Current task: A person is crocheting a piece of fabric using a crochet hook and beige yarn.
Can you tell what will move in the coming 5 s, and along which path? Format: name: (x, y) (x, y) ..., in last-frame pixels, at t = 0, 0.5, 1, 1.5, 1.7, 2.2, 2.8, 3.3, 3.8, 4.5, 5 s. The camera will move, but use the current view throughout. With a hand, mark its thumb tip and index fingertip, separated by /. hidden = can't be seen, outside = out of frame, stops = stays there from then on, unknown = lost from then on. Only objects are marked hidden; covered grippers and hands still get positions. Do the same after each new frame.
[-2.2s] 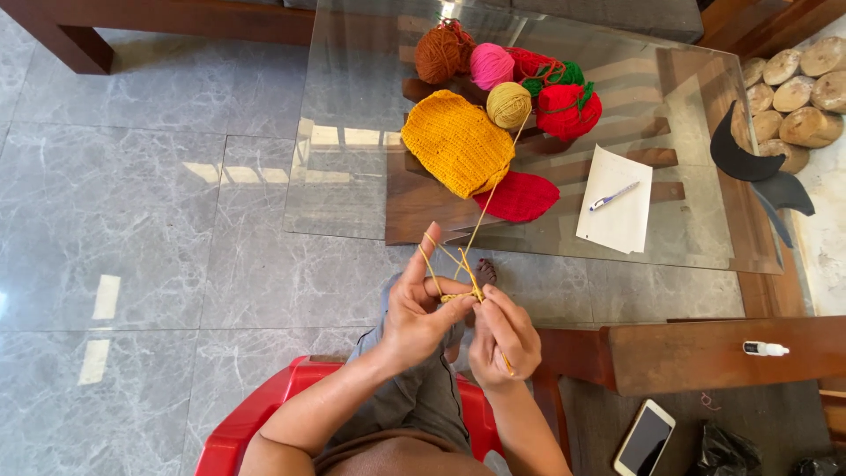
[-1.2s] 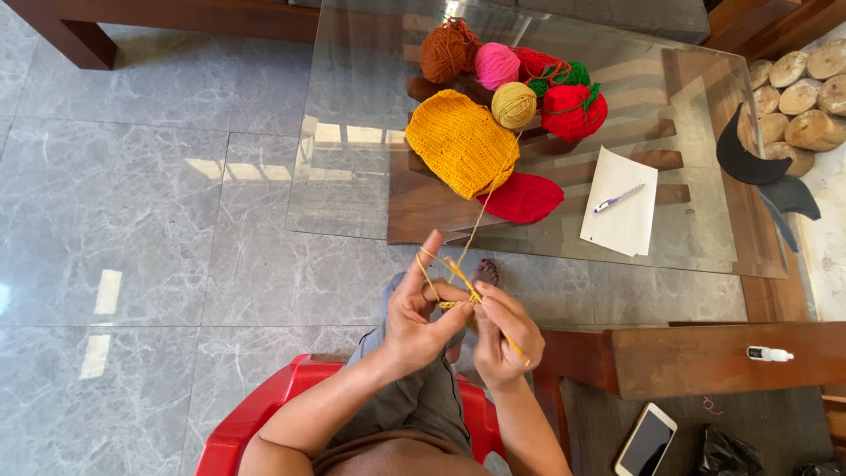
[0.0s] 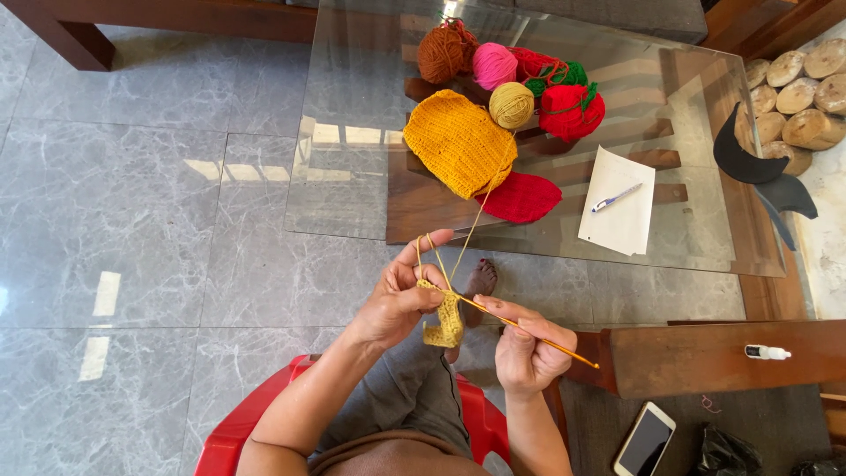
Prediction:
orange-gold crochet hook: (524, 329) (500, 305) (508, 309) (516, 313) (519, 322) (518, 299) (515, 304) (482, 319) (518, 324) (521, 293) (506, 307)
beige crocheted strip: (446, 319) (466, 306) (476, 326) (485, 335) (487, 321) (484, 319) (479, 320) (469, 302) (477, 314) (492, 317) (480, 327)
left hand: (442, 296)/(448, 235) (474, 303)/(441, 229) (431, 273)/(427, 221) (444, 335)/(457, 249) (476, 305)/(456, 232) (466, 312)/(458, 247) (449, 305)/(453, 259) (462, 296)/(450, 247) (451, 290)/(447, 261) (446, 288)/(444, 284) (464, 330)/(470, 248)
right hand: (520, 328)/(522, 325) (497, 310)/(501, 304) (505, 308)/(505, 305) (517, 313)/(519, 308) (510, 323)/(515, 314) (528, 299)/(527, 299) (525, 305)/(525, 306) (477, 316)/(485, 318) (514, 323)/(521, 319) (533, 293)/(533, 292) (510, 305)/(511, 301)

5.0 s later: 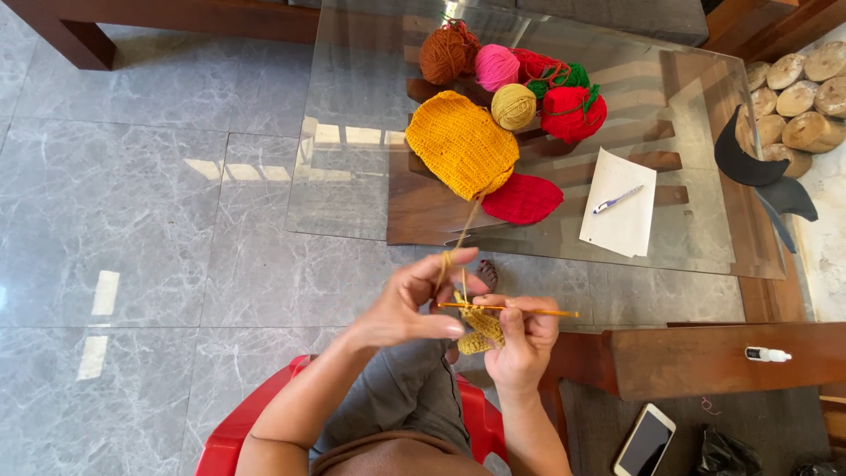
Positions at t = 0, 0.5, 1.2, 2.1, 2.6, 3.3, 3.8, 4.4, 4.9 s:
orange-gold crochet hook: (509, 309) (490, 311) (533, 337) (535, 304) (510, 330) (532, 329) (541, 331) (535, 319) (524, 294)
beige crocheted strip: (482, 329) (477, 305) (462, 311) (507, 337) (491, 318) (465, 301) (459, 292) (450, 311) (497, 326)
left hand: (467, 333)/(473, 250) (475, 310)/(457, 239) (458, 301)/(461, 268) (456, 302)/(429, 306) (484, 306)/(476, 243) (459, 293)/(461, 259) (468, 306)/(468, 272) (457, 303)/(459, 280) (467, 301)/(469, 293)
right hand: (512, 307)/(514, 303) (489, 319)/(497, 317) (527, 334)/(533, 327) (545, 304)/(539, 302) (506, 328)/(515, 329) (526, 329)/(536, 322) (535, 330)/(546, 326) (536, 318)/(541, 315) (534, 292)/(527, 294)

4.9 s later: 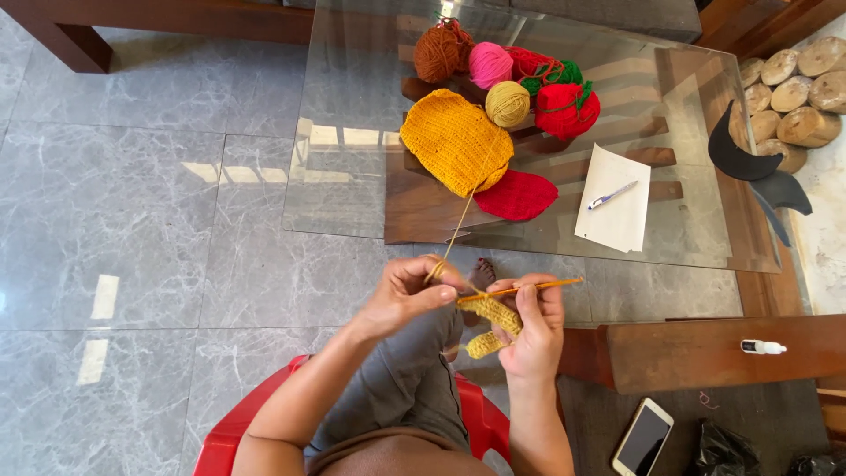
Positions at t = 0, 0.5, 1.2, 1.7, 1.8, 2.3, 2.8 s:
orange-gold crochet hook: (520, 290) (516, 290) (522, 297) (516, 300) (516, 300) (524, 312) (521, 313)
left hand: (463, 296)/(464, 288) (467, 331)/(472, 246) (473, 305)/(462, 254) (452, 306)/(454, 274) stops
right hand: (529, 287)/(522, 289) (529, 285)/(520, 287) (528, 298)/(531, 296) (532, 299)/(529, 297) (531, 300)/(530, 298) (532, 311)/(535, 310) (527, 316)/(530, 311)

